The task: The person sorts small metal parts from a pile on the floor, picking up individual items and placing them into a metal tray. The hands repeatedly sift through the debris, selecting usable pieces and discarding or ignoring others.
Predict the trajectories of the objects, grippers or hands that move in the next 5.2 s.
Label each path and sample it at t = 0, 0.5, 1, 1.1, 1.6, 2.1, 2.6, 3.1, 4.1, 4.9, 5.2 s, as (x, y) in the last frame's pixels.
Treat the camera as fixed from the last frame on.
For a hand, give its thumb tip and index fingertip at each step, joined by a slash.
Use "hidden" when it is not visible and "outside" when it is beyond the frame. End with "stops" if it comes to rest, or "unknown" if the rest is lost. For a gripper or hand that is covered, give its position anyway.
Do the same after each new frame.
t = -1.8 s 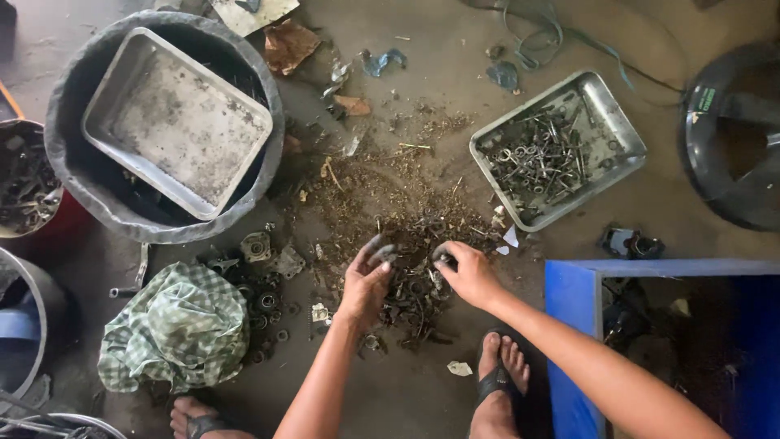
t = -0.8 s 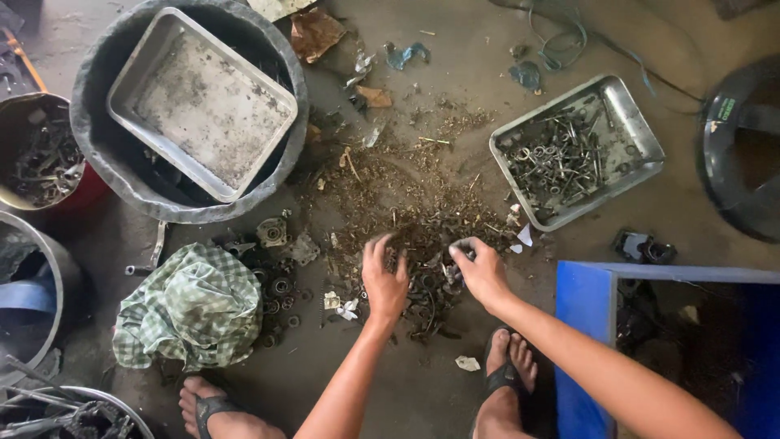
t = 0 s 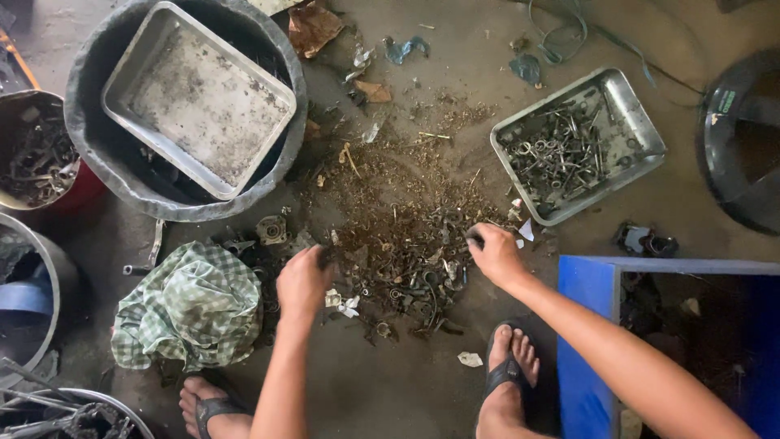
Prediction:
handful of small metal parts: (477, 240) (462, 224) (445, 272) (442, 282) (424, 333) (446, 300) (467, 268) (470, 255) (475, 230) hidden hidden
small dark rusty scrap piece: hidden hidden hidden hidden (412, 338) (401, 365) stops
left hand: (331, 269)/(323, 257) (385, 217)/(376, 209) (421, 224)/(417, 212) (415, 221)/(412, 210) (380, 232)/(379, 208) (398, 269)/(390, 265) (354, 299)/(344, 285) (371, 269)/(372, 253) (434, 229)/(423, 222) (406, 243)/(410, 236) (397, 237)/(386, 236)
right hand: (470, 243)/(468, 237) (459, 224)/(456, 216) (457, 233)/(455, 229) (457, 230)/(459, 222) (420, 340)/(420, 328) (437, 282)/(437, 275) (456, 273)/(462, 269) (455, 250)/(451, 240) (467, 236)/(465, 228) (454, 232)/(452, 233) (452, 229)/(453, 229)

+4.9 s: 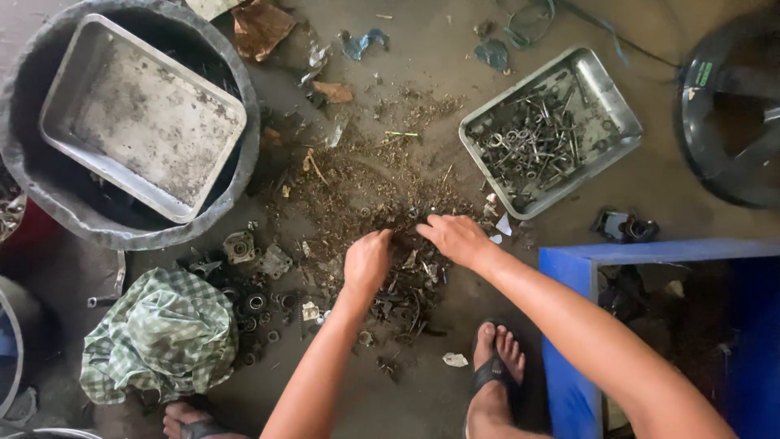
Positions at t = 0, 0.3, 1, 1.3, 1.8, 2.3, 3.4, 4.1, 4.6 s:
handful of small metal parts: hidden hidden (453, 246) (454, 242) (451, 236) (438, 260) hidden (421, 243) (448, 238)
left hand: (383, 245)/(387, 237) (373, 239)/(362, 239) (374, 257)/(365, 253) (367, 256)/(354, 252) (367, 255)/(357, 253) (367, 248)/(357, 243) (408, 225)/(404, 211) (400, 246)/(399, 244) (412, 253)/(406, 245)
right hand: (429, 231)/(429, 232) (429, 225)/(431, 225) (438, 233)/(441, 238) (451, 247)/(447, 238) (443, 241)/(449, 241) (424, 275)/(424, 267) (444, 221)/(446, 209) (406, 251)/(406, 245) (438, 241)/(434, 231)

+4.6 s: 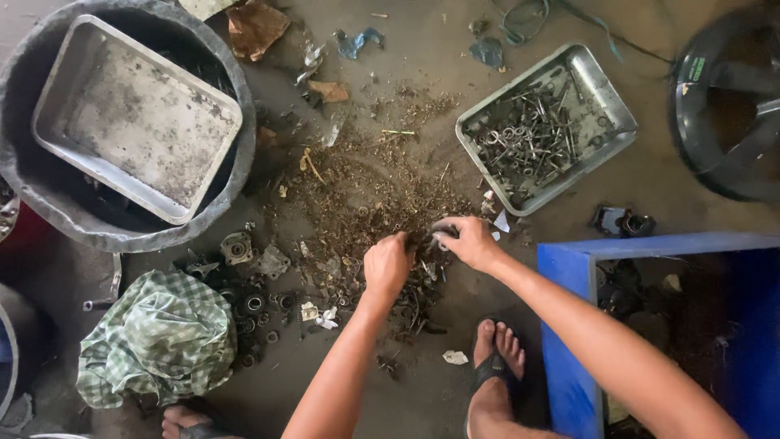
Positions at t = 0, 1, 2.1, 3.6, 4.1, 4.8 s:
handful of small metal parts: (446, 235) (437, 255) (433, 264) hidden (434, 230) (445, 256)
left hand: (411, 251)/(405, 243) (425, 270)/(422, 262) (390, 257)/(400, 262) (352, 229)/(351, 224) (414, 235)/(408, 220) (410, 276)/(404, 269)
right hand: (436, 239)/(433, 229) (432, 258)/(421, 238) (420, 253)/(419, 253) (416, 207)/(418, 195) (420, 227)/(417, 219) (434, 255)/(434, 252)

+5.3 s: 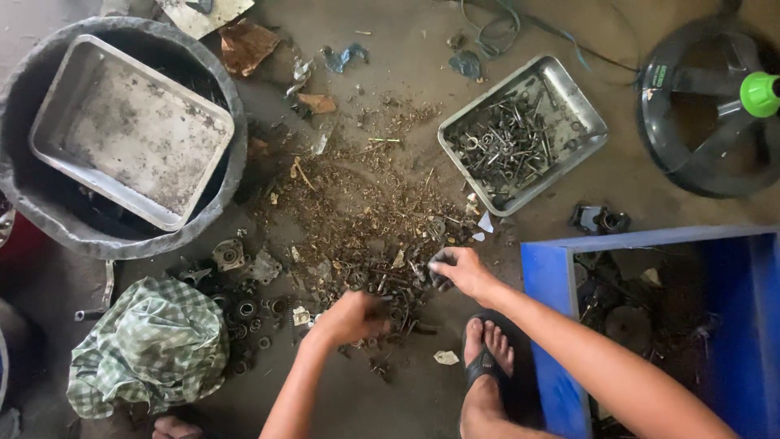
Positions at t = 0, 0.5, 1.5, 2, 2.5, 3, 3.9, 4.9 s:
handful of small metal parts: (442, 268) (424, 264) hidden hidden hidden (424, 219) (427, 206) hidden
left hand: (382, 327)/(383, 320) (401, 243)/(407, 242) (380, 231)/(374, 221) (382, 236)/(367, 228) (381, 228)/(378, 230) (373, 229)/(368, 228) (377, 240)/(378, 231) (348, 259)/(340, 257)
right hand: (434, 266)/(432, 264) (418, 270)/(413, 254) (411, 220)/(411, 213) (416, 222)/(415, 214) (418, 228)/(417, 216) (413, 210)/(413, 205) (411, 212)/(414, 200) (401, 232)/(403, 225)

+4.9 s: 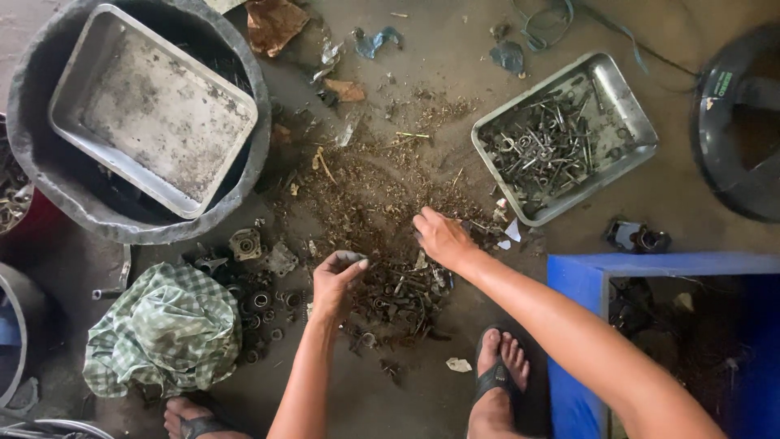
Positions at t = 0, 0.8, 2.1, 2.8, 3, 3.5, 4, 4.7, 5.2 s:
handful of small metal parts: hidden (454, 258) (463, 241) (441, 219) (418, 240) (432, 236) (448, 237) (446, 240) (418, 238)
left hand: (365, 263)/(357, 260) (461, 264)/(456, 255) (452, 256)/(446, 246) (300, 218)/(304, 218) (326, 227)/(316, 225) (327, 184)/(310, 171) (361, 226)/(359, 218) (350, 209)/(338, 200) (393, 240)/(396, 239)
right hand: (421, 235)/(422, 228) (445, 233)/(430, 248) (458, 218)/(459, 223) (436, 214)/(433, 208) (413, 238)/(410, 231) (426, 235)/(424, 230) (441, 241)/(437, 233) (439, 243)/(435, 236) (401, 238)/(400, 232)

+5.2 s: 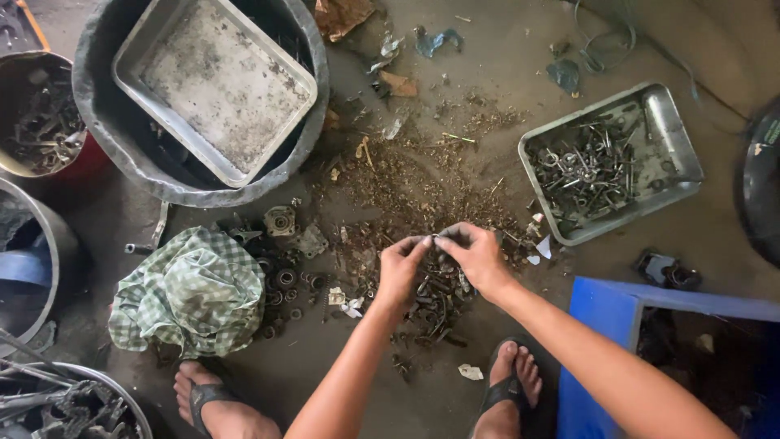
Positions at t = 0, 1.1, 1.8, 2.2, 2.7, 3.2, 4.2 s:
handful of small metal parts: (456, 246) (485, 266) (486, 266) (485, 262) (561, 207) (539, 224) (593, 187)
left hand: (432, 244)/(433, 243) (428, 225)/(422, 217) (423, 228)/(421, 227) (480, 275)/(464, 260) (340, 236)/(338, 225) (345, 230)/(391, 223) (389, 247)/(395, 243)
right hand: (439, 243)/(438, 237) (477, 267)/(473, 262) (477, 269)/(474, 265) (480, 242)/(472, 250) (546, 206)/(554, 198) (555, 199)/(544, 201) (578, 196)/(590, 182)

